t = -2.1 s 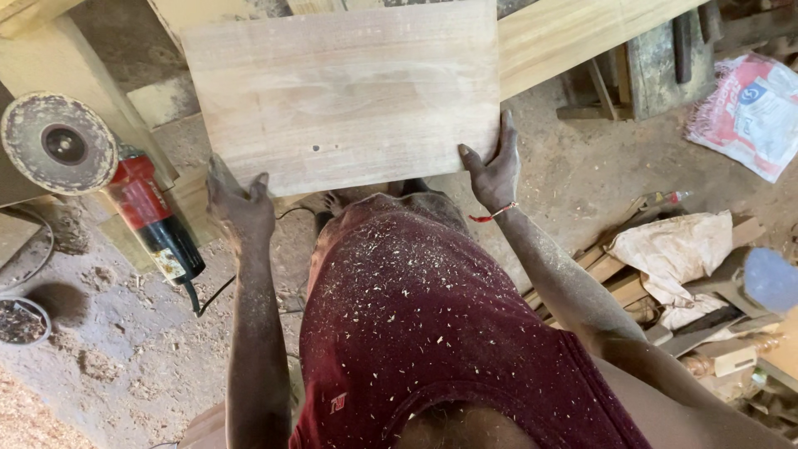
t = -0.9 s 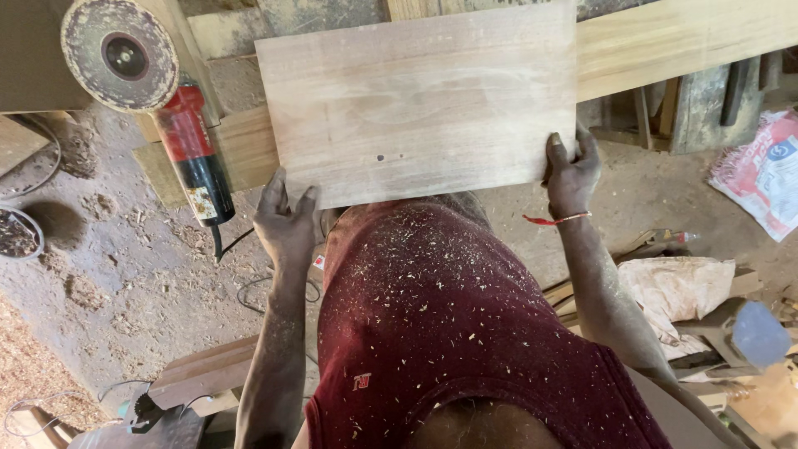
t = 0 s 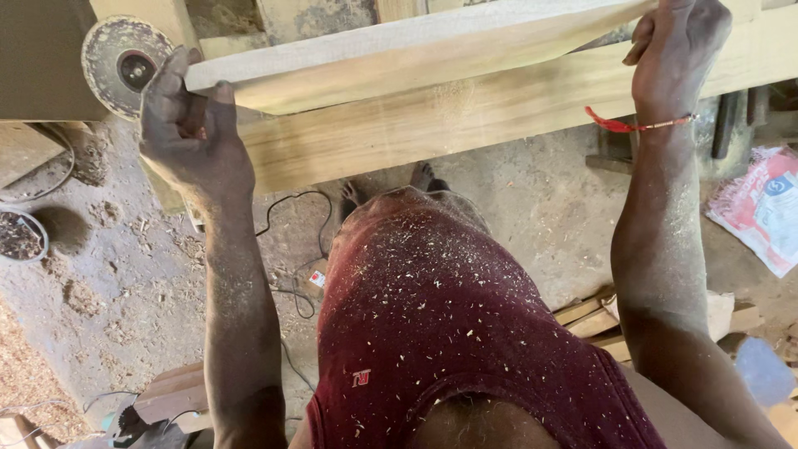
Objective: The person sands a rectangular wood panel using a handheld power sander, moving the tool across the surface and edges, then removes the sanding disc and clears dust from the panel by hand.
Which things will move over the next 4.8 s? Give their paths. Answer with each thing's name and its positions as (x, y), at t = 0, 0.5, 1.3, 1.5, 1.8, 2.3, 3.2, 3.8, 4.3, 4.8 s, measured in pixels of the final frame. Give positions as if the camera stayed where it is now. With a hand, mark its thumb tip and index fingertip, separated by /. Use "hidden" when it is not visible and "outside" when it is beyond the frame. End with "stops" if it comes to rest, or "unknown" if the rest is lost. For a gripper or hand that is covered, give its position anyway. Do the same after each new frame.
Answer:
pale smooth wood panel: (418, 60) (410, 11) outside (409, 23) (415, 30) (449, 45) outside outside outside outside
left hand: (225, 81)/(186, 54) (212, 53)/(160, 25) (189, 82)/(123, 64) (168, 96)/(138, 74) (193, 107)/(182, 90) (217, 72)/(180, 52) outside outside outside (392, 32)/(390, 16)
right hand: outside/(648, 46) outside (586, 18)/(588, 0) (534, 48)/(559, 18) (533, 53)/(555, 19) (557, 98)/(593, 70) (721, 188)/(692, 201) (735, 200)/(717, 217) (740, 237)/(737, 254) outside

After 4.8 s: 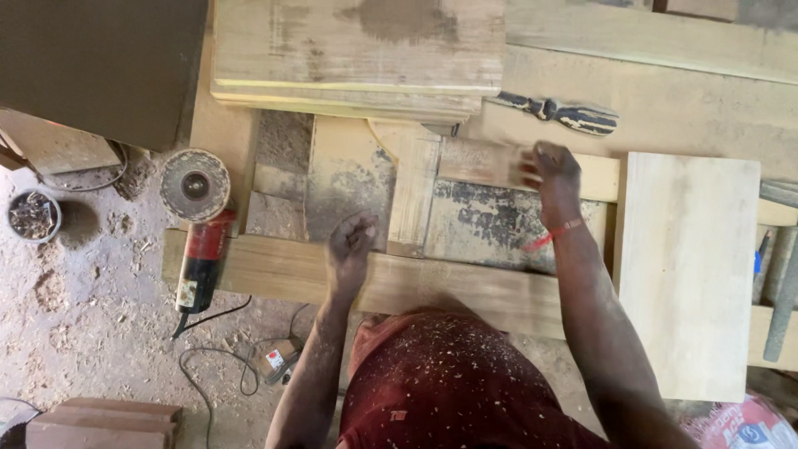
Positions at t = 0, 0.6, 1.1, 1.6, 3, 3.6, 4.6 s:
wood panel with dark stain: (359, 27) (271, 30) (327, 103) (368, 154) (403, 165) (400, 242) (391, 260)
left hand: (371, 228)/(372, 215) (264, 255)/(262, 245) (281, 198)/(292, 192) (241, 188)/(257, 181) (203, 208)/(229, 198) (217, 224)/(254, 198) (251, 217)/(254, 223)
right hand: (539, 149)/(539, 146) (383, 42)/(401, 65) (410, 209)/(423, 222) (447, 263)/(458, 272) (530, 139)/(524, 137) (618, 226)/(559, 225) (512, 241)/(508, 226)

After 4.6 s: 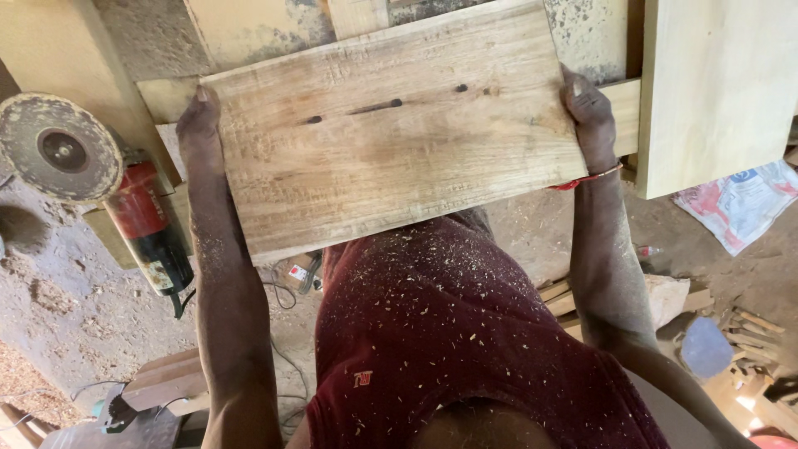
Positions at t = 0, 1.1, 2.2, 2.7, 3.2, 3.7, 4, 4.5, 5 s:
wood panel with dark stain: (393, 125) (376, 118) (378, 119) (378, 120) (390, 122) (396, 114) stops
left hand: (203, 86)/(210, 95) (201, 81)/(213, 110) (200, 80)/(216, 119) (202, 77)/(216, 113) (215, 81)/(228, 106) (337, 136)/(306, 97) (350, 145)/(321, 106) stops
right hand: (568, 83)/(559, 63) (529, 107)/(530, 66) (544, 102)/(553, 55) (542, 92)/(540, 65) (547, 83)/(542, 59) (547, 77)/(541, 55) (544, 72)/(538, 48) (544, 70)/(538, 52) (539, 73)/(534, 57)

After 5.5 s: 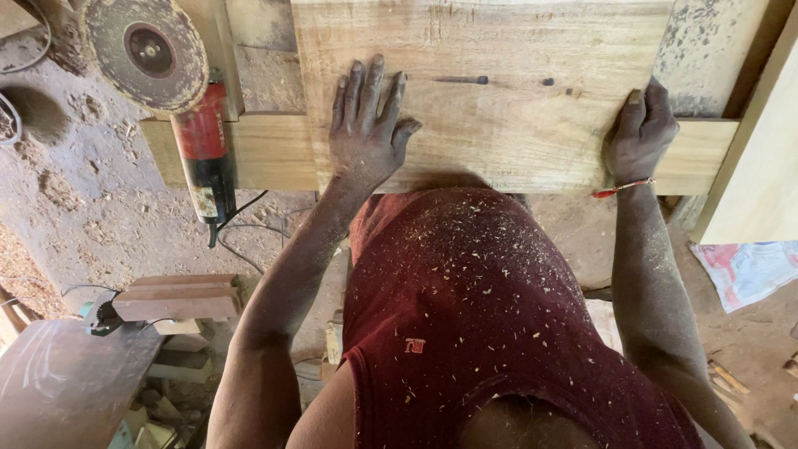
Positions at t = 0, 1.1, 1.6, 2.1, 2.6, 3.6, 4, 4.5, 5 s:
wood panel with dark stain: (478, 96) (486, 95) (498, 100) (516, 101) (546, 86) (577, 154) (539, 51) outside (544, 2)
left hand: (420, 122)/(399, 74) (413, 168)/(390, 112) (404, 166)/(374, 115) (401, 171)/(369, 126) (410, 164)/(360, 123) (217, 265)/(280, 183) (284, 11)/outside outside outside
right hand: (641, 97)/(638, 76) (653, 93)/(654, 68) (662, 104)/(659, 87) (653, 110)/(672, 86) (652, 111)/(689, 74) (758, 92)/(742, 84) outside/(770, 13) outside outside

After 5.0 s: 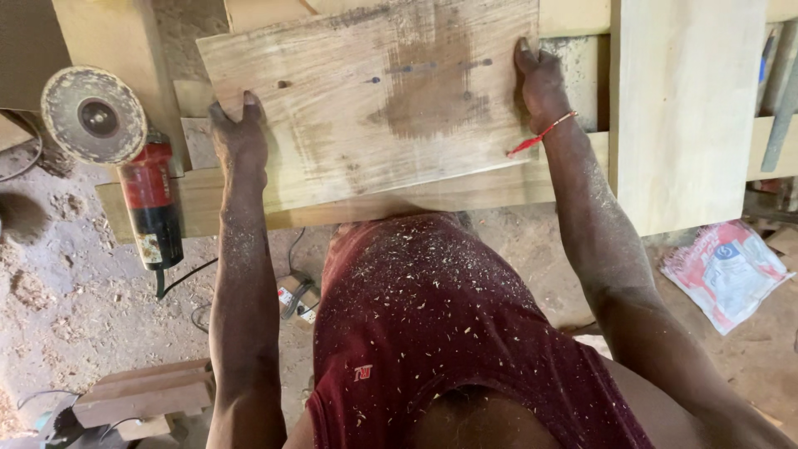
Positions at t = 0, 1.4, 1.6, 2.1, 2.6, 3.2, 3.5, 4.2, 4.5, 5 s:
wood panel with dark stain: (384, 94) (345, 91) (345, 93) (346, 84) (358, 75) (368, 74) stops
red and black disc sander: (141, 178) (141, 178) (141, 178) (101, 159) (121, 155) (274, 160) (321, 153) (351, 119) (353, 110) (312, 115)
left hand: (249, 92)/(228, 93) (273, 193)/(228, 170) (237, 194)/(192, 177) (156, 187)/(71, 181) (178, 185)/(118, 168) (303, 217)/(275, 172) (343, 211)/(356, 183) (361, 211)/(368, 185) (353, 197)/(354, 184) (357, 167)/(360, 167)
right hand: (522, 45)/(513, 59) (384, 140)/(388, 93) (378, 148)/(377, 105) (373, 153)/(376, 115) (370, 159)/(370, 119) (310, 177)/(306, 169) (341, 162)/(317, 139) (347, 137)/(347, 114) (341, 125)/(346, 116) (310, 116)/(314, 118)

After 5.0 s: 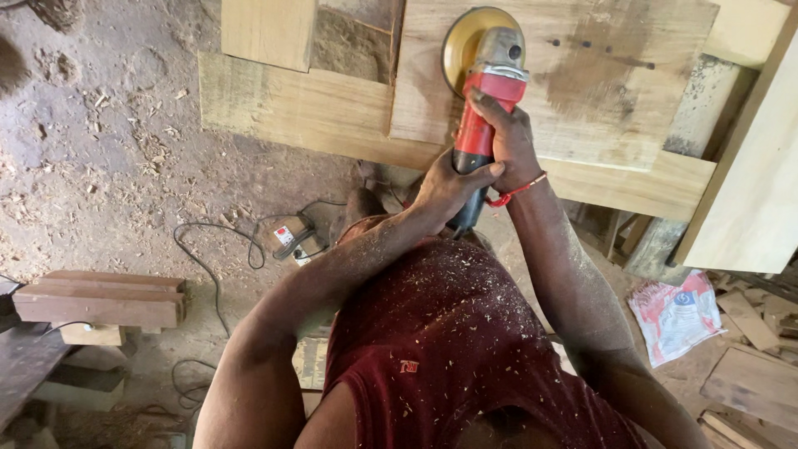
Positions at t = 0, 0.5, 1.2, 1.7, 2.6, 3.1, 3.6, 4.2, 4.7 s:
red and black disc sander: (489, 104) (483, 97) (481, 95) (471, 90) (538, 67) (477, 43) (603, 81) (694, 119) (705, 117)
left hand: (499, 171)/(478, 164) (499, 163)/(482, 161) (498, 160)/(484, 160) (480, 148)/(467, 156) (534, 127)/(511, 140) (474, 102)/(464, 122) (576, 137)/(548, 149) (641, 167)/(604, 174) (645, 159)/(611, 168)
right hand: (478, 101)/(470, 101) (473, 87)/(466, 91) (469, 88)/(463, 90) (449, 81)/(449, 83) (523, 54)/(512, 54) (442, 34)/(436, 39) (573, 64)/(560, 67) (676, 98)/(651, 105) (678, 94)/(648, 98)

